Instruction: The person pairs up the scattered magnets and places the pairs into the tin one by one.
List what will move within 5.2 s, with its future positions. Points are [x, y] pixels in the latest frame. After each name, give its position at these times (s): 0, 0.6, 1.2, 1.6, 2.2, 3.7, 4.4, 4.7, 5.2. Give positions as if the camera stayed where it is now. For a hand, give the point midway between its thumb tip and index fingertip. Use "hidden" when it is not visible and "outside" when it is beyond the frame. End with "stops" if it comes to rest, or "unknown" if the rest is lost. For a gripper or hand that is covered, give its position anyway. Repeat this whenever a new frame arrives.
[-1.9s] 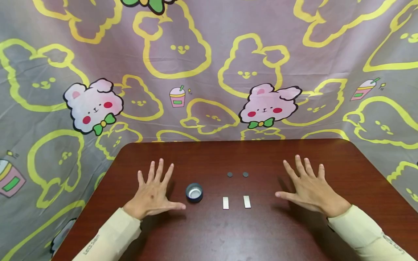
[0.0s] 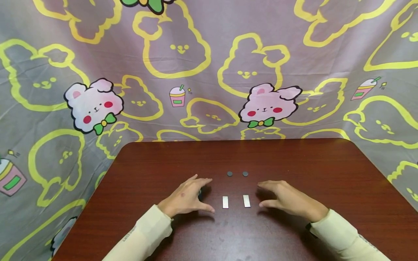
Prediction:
silver rectangular magnet: [225, 202] [225, 202] [225, 202] [225, 201] [229, 200] [233, 199] stops
silver rectangular magnet: [247, 201] [247, 201] [247, 201] [246, 200] [244, 200] [238, 200] stops
left hand: [213, 196] [220, 198] [225, 200] [227, 202] [232, 201] [236, 199] stops
right hand: [259, 195] [250, 198] [247, 200] [245, 201] [243, 201] [236, 202] stops

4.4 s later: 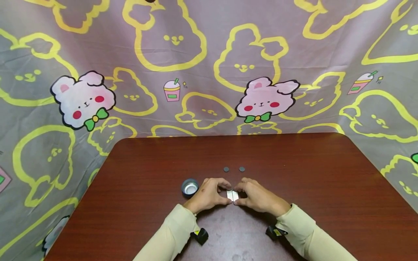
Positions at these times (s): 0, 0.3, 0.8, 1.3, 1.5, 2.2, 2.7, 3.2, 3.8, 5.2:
silver rectangular magnet: [230, 195] [230, 195] [230, 194] [229, 194] [229, 194] [229, 196] [231, 196] [229, 196] [222, 187] [198, 182]
silver rectangular magnet: [235, 196] [236, 195] [235, 195] [234, 194] [234, 194] [235, 195] [236, 196] [234, 196] [227, 187] [203, 182]
left hand: [232, 195] [231, 195] [232, 195] [231, 195] [231, 195] [226, 192] [213, 183] [194, 181] [189, 187] [190, 188]
right hand: [233, 198] [234, 197] [234, 197] [233, 196] [233, 196] [234, 197] [235, 199] [233, 195] [227, 186] [203, 181]

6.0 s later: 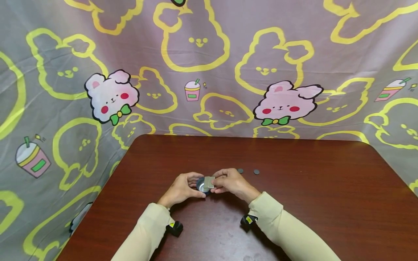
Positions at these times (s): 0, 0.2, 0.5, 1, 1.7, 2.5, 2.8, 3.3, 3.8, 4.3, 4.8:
left hand: [205, 187] [203, 187] [204, 187] [205, 187] [206, 187] [206, 187] [208, 183] [220, 173] [231, 168] [238, 168] [240, 169]
right hand: [212, 181] [211, 180] [210, 181] [208, 182] [209, 182] [208, 182] [213, 179] [228, 178] [243, 175] [255, 171] [258, 171]

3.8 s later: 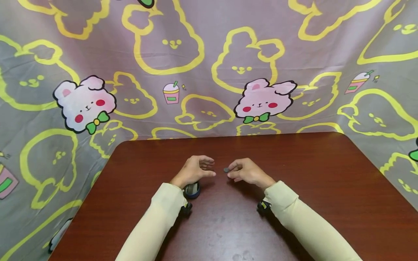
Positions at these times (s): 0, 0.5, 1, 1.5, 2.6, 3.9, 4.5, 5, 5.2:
left hand: [215, 168] [222, 167] [225, 169] [226, 169] [228, 170] [212, 167] [200, 176] [197, 187] [196, 190]
right hand: [227, 174] [239, 169] [242, 169] [242, 169] [235, 171] stops

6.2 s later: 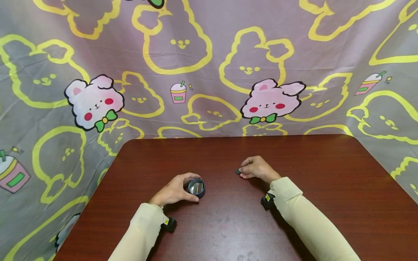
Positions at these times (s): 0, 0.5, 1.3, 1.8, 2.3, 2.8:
dark round magnet: [238, 172] [235, 173] [221, 176] [214, 178] [207, 182] [202, 184]
dark round magnet: [241, 170] [238, 171] [225, 174] [218, 177] [211, 180] [206, 182]
right hand: [240, 171] [238, 172] [225, 174] [216, 178] [210, 181] [205, 183]

